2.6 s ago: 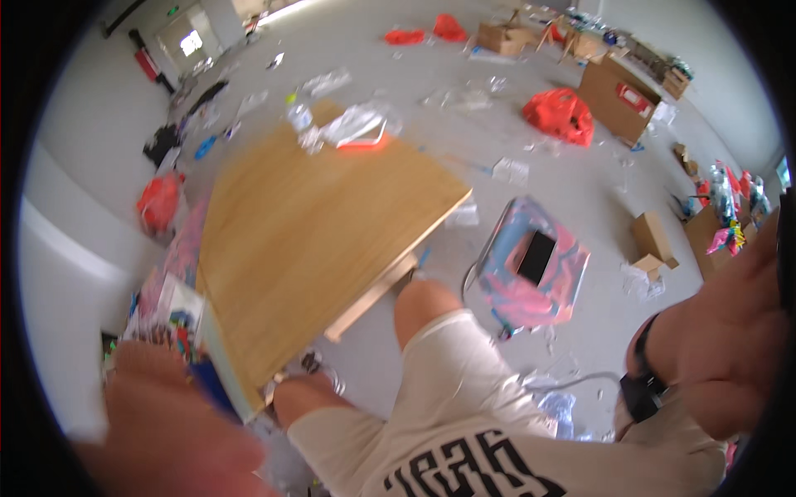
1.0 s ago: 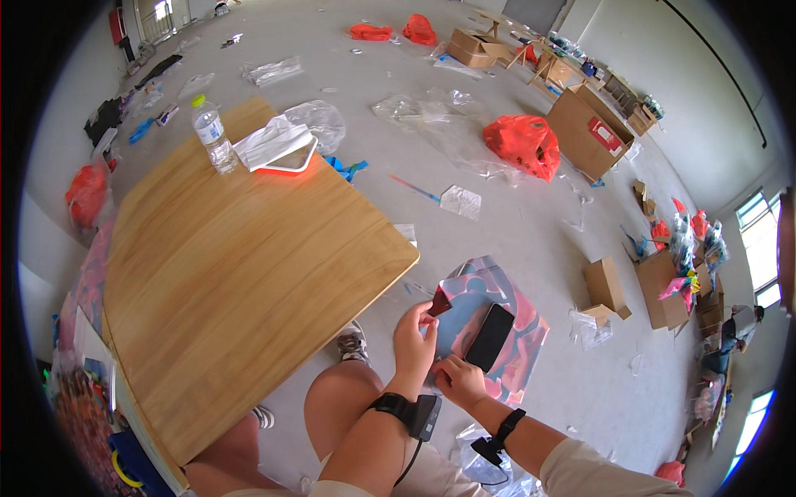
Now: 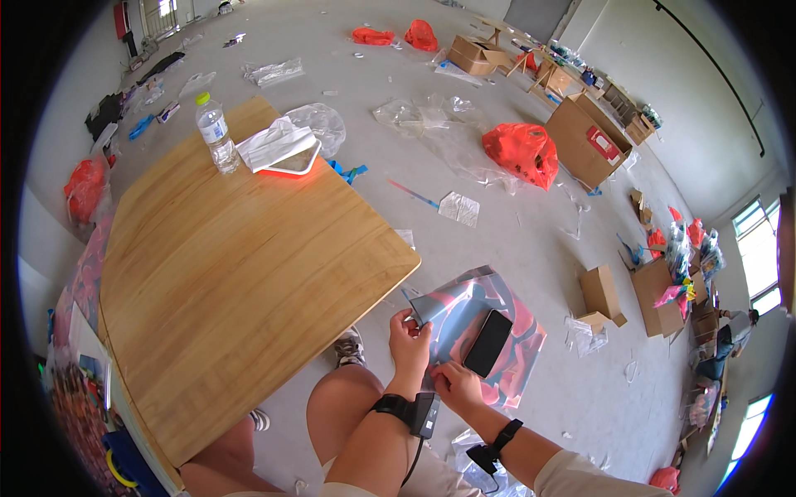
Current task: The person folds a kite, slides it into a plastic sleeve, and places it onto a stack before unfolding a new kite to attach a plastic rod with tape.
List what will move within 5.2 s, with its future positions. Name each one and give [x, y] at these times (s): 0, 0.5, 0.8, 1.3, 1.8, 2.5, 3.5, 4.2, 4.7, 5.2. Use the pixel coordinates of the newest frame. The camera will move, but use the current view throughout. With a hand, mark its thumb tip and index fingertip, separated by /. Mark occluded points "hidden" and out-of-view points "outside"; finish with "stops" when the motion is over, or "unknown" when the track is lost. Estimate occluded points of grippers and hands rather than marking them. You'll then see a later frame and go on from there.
pink cartoon kite sheet: [479, 333] [479, 333] [484, 327] [486, 318] [484, 321] [478, 330] [485, 336] [480, 356] [507, 363] [505, 390]
black smartphone: [489, 343] [489, 343] [489, 343] [489, 343] [489, 343] [489, 343] hidden [471, 347] [498, 357] [498, 357]
left hand: [428, 323]/[410, 309] [429, 316]/[433, 318] [434, 318]/[440, 321] [450, 329]/[448, 325] [457, 335]/[457, 321] [470, 357]/[457, 317] [478, 373]/[477, 368] [478, 395]/[469, 389] [519, 413]/[506, 409] [511, 442]/[505, 438]
right hand: [441, 376]/[438, 376] [448, 366]/[442, 365] [453, 338]/[458, 330] [455, 335]/[465, 331] [463, 337]/[466, 325] [492, 336]/[487, 340] [530, 315]/[528, 307] [489, 326]/[478, 328] [564, 360]/[558, 354] [523, 366]/[521, 356]

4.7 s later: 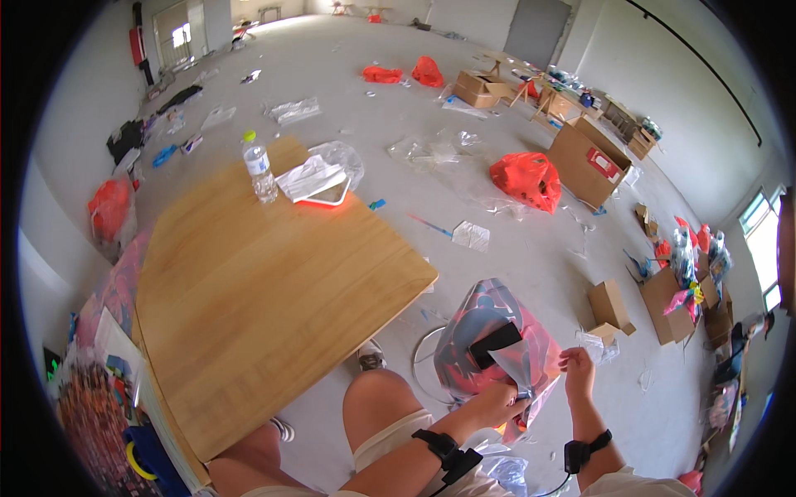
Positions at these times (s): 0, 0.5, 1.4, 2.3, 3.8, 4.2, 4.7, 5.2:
pink cartoon kite sheet: [512, 354] [505, 374] [387, 425] [264, 357] [263, 338] [254, 333] [249, 316] [245, 312]
left hand: [528, 404]/[516, 403] [522, 427]/[516, 426] outside/[252, 493] [166, 333]/[158, 322] [284, 411]/[288, 387] [275, 401]/[275, 379] [251, 377]/[254, 350] [278, 393]/[260, 365]
right hand: [569, 360]/[563, 355] [532, 369]/[529, 360] [468, 350]/[471, 330] [362, 306]/[361, 295] [327, 375]/[319, 351] [323, 377]/[310, 358] [327, 380]/[308, 367] [326, 390]/[307, 378]

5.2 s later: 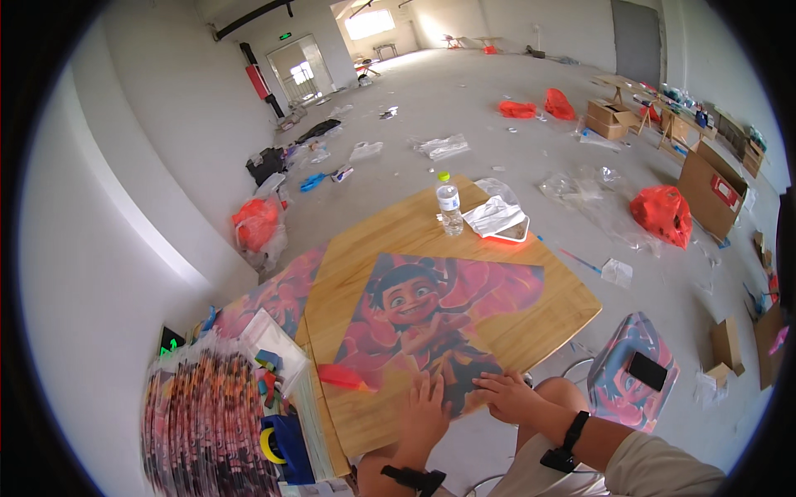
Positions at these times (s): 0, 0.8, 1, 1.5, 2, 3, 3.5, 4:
thin plastic rod: hidden hidden hidden hidden hidden [464, 470] [515, 435] [553, 401]
left hand: [448, 402]/[438, 377] [382, 404]/[361, 388] [361, 420]/[339, 405] [345, 482]/[341, 484] [345, 465]/[350, 468] outside [393, 492]/[393, 488] [366, 462]/[360, 460]
right hand: [493, 403]/[479, 391] [491, 413]/[473, 402] [486, 418]/[465, 408] [531, 406]/[517, 401] [532, 408]/[522, 404] [506, 446]/[494, 441] [512, 446]/[505, 454] [529, 433]/[525, 434]

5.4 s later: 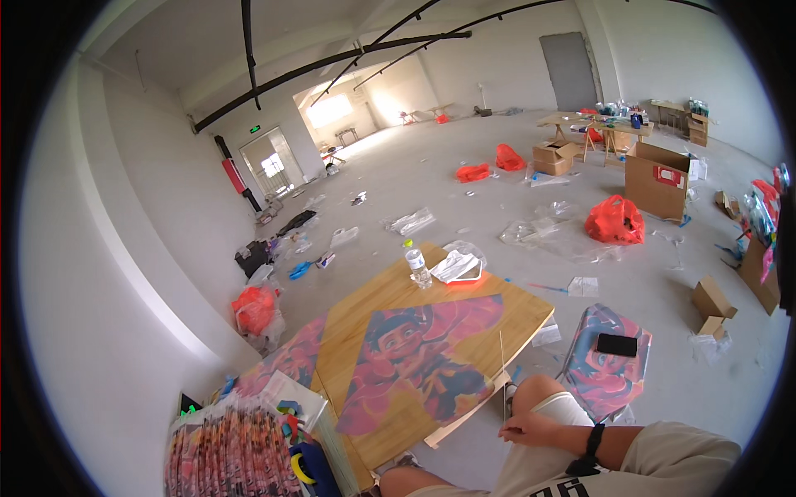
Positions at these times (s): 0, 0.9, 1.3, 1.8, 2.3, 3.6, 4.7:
thin plastic rod: [504, 373] [511, 374] [510, 363] [438, 445] [437, 461] [409, 426] [416, 350]
left hand: [372, 491]/[377, 491] [379, 494]/[377, 494] outside [357, 480]/[352, 476] [360, 482]/[347, 474] [385, 414]/[373, 419] [403, 351]/[402, 339]
right hand: [507, 437]/[503, 434] [509, 435]/[508, 434] [514, 426]/[511, 427] [513, 428]/[505, 428] [529, 435]/[520, 435] [493, 453]/[479, 454] [450, 388]/[448, 381]

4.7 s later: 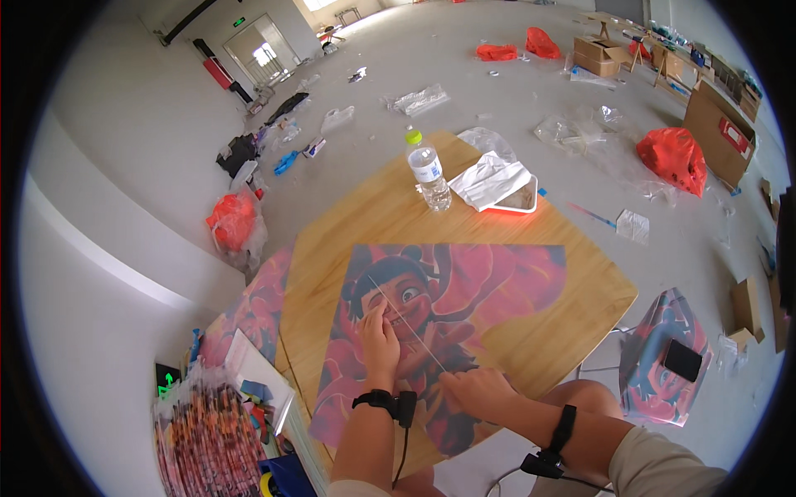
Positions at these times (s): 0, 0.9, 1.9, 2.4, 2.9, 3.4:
thin plastic rod: [408, 326] [423, 347] [404, 325] [390, 303] stops
right hand: [457, 394]/[454, 384] [476, 418]/[452, 394] [456, 395]/[439, 372] [446, 387]/[434, 362] [443, 381]/[435, 358] [442, 378]/[436, 358]

